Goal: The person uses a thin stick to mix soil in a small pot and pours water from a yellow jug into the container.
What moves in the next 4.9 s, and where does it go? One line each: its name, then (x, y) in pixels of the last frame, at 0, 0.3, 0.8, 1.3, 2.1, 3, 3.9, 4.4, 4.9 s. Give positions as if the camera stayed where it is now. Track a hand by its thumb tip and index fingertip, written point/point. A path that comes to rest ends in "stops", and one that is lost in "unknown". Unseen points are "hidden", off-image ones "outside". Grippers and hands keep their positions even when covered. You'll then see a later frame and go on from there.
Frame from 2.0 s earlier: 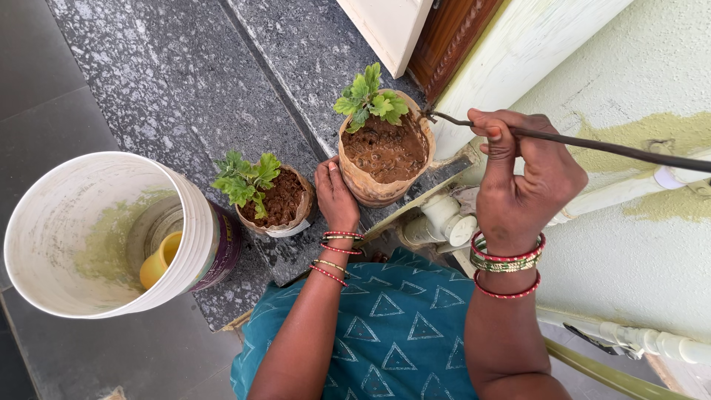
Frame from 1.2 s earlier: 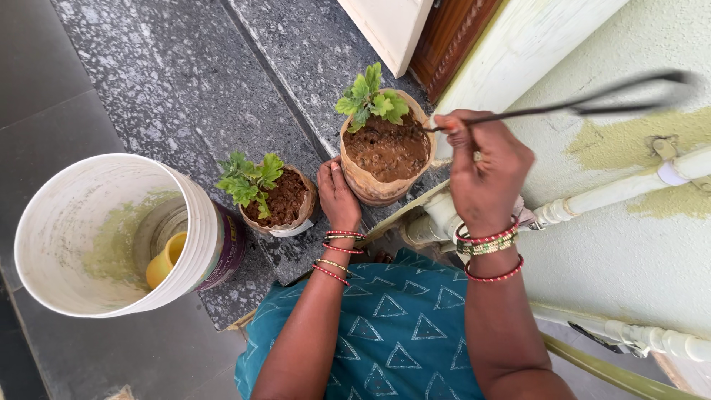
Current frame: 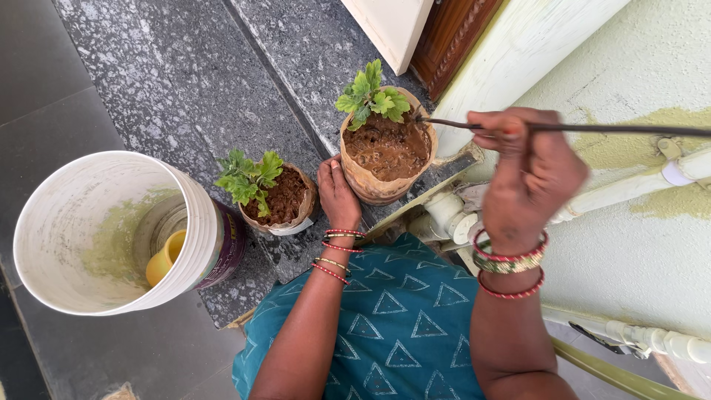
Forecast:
thin dark metal rod with looped end: (572, 128) (551, 103) (560, 106) (540, 90) (534, 74) (558, 121) (556, 122) (556, 117) (550, 115)
right hand: (509, 116)/(493, 113) (469, 110)/(458, 114) (471, 110)/(462, 112) (453, 115)/(447, 121) (451, 106)/(446, 109) (493, 112)/(481, 116) (491, 113)/(478, 118) (493, 118)/(479, 122) (490, 117)/(477, 124)

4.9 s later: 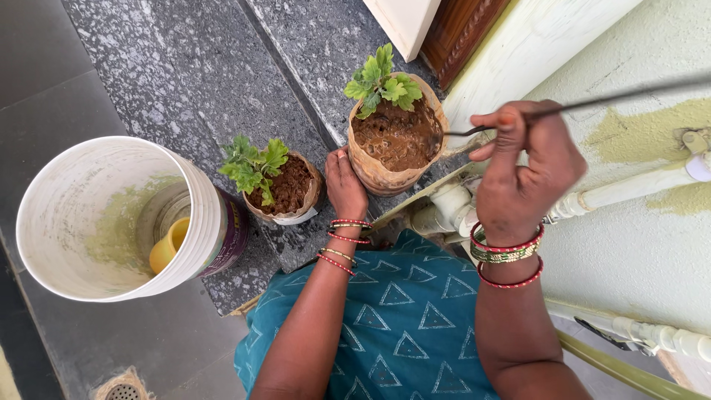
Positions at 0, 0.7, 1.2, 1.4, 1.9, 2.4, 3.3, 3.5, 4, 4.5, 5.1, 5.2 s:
thin dark metal rod with looped end: (575, 106) (502, 68) (505, 68) (564, 98) (565, 103) (564, 99) (512, 88) (495, 96) (480, 83) (484, 83) (510, 82) (534, 90)
right hand: (509, 107)/(494, 114) (455, 99)/(448, 121) (462, 97)/(451, 115) (524, 107)/(500, 109) (518, 111)/(495, 111) (508, 105)/(491, 108) (473, 113)/(454, 121) (462, 103)/(445, 113) (444, 106)/(433, 110) (449, 100)/(438, 112) (458, 103)/(448, 117) (486, 102)/(471, 109)

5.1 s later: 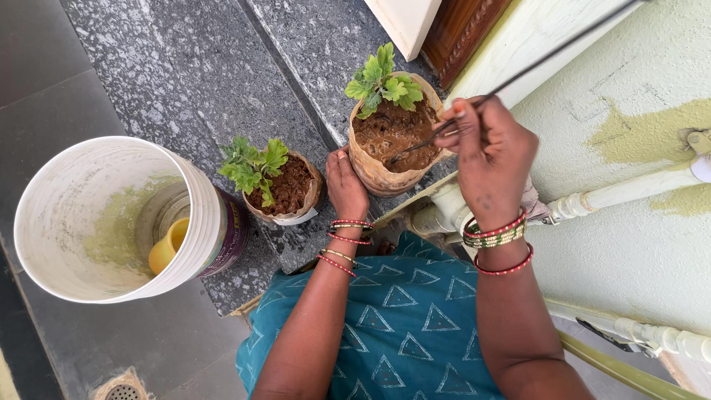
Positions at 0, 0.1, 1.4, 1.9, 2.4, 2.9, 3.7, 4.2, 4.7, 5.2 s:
thin dark metal rod with looped end: (511, 80) (536, 88) (575, 105) (593, 98) (610, 117) (592, 114) (495, 71) (542, 94) (549, 84) (475, 67)
left hand: (339, 152)/(350, 151) (340, 151)/(351, 150) (400, 150)/(398, 134) (402, 152)/(407, 142) (400, 152)/(402, 145) (331, 168)/(321, 146) (345, 171)/(346, 156) (345, 171)/(341, 153) (345, 167)/(347, 154) (343, 165)/(345, 153)
right hand: (459, 102)/(449, 116) (487, 100)/(472, 107) (456, 121)/(451, 120) (468, 121)/(461, 121) (518, 113)/(509, 114) (495, 114)/(482, 114) (418, 119)/(411, 131) (471, 113)/(453, 127) (468, 121)/(455, 133) (440, 110)/(434, 125)

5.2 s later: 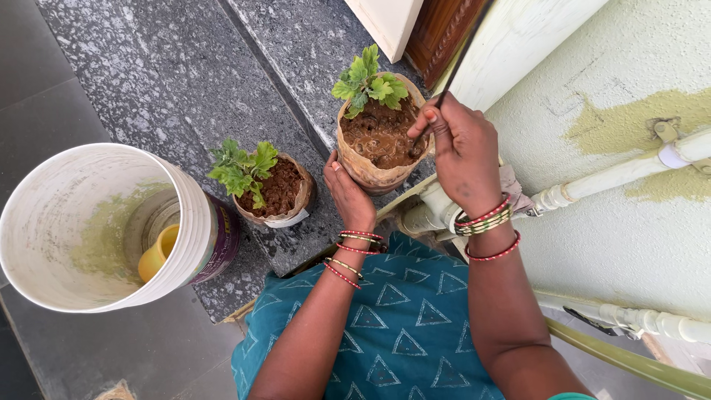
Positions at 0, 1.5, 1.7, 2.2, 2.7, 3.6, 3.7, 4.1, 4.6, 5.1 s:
thin dark metal rod with looped end: (458, 63) (491, 60) (494, 63) (504, 64) (510, 70) (565, 88) (560, 98) (558, 134) (560, 112) (556, 48)
right hand: (426, 105)/(421, 119) (438, 97)/(435, 111) (446, 92)/(441, 105) (452, 92)/(444, 105) (472, 87)/(455, 106) (488, 110)/(465, 120) (487, 116)/(464, 126) (496, 134)/(472, 136) (449, 118)/(443, 122) (508, 74)/(471, 79)

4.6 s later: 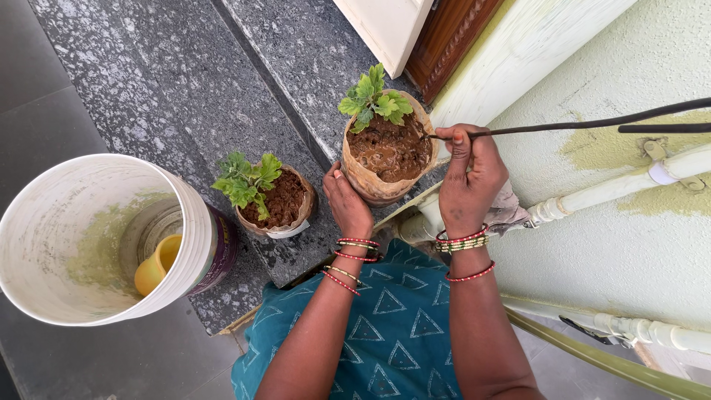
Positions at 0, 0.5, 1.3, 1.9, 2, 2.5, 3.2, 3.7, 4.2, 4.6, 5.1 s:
thin dark metal rod with looped end: (561, 127) (559, 68) (462, 7) (545, 93) (541, 91) (586, 47) (503, 24) (548, 28) (592, 184) (590, 199) (567, 136)
left hand: (336, 172)/(341, 164) (338, 172)/(340, 164) (427, 189)/(366, 151) (425, 188)/(370, 155) (426, 188)/(369, 156) (423, 187)/(368, 153) (425, 185)/(372, 151) (425, 187)/(370, 152) stops
right hand: (456, 131)/(449, 134) (514, 92)/(478, 95) (450, 39)/(434, 74) (515, 110)/(481, 131) (510, 106)/(479, 129) (581, 59)/(522, 87) (492, 38)/(474, 76) (548, 34)/(509, 77) (595, 192)/(539, 182) (610, 209)/(546, 193) (453, 154)/(442, 151)

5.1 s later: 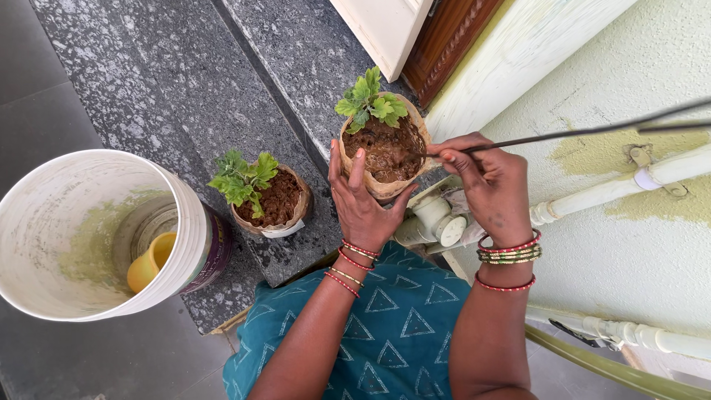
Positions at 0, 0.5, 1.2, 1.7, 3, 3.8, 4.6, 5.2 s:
thin dark metal rod with looped end: (555, 136) (558, 143) (557, 148) (563, 146) (535, 176) (552, 177) (552, 170) (528, 162)
right hand: (447, 151)/(436, 149) (467, 133)/(455, 129) (455, 146)/(449, 144) (470, 137)/(460, 134) (441, 136)/(432, 130) (456, 137)/(447, 129) (460, 134)/(451, 131) (435, 131)/(428, 128)

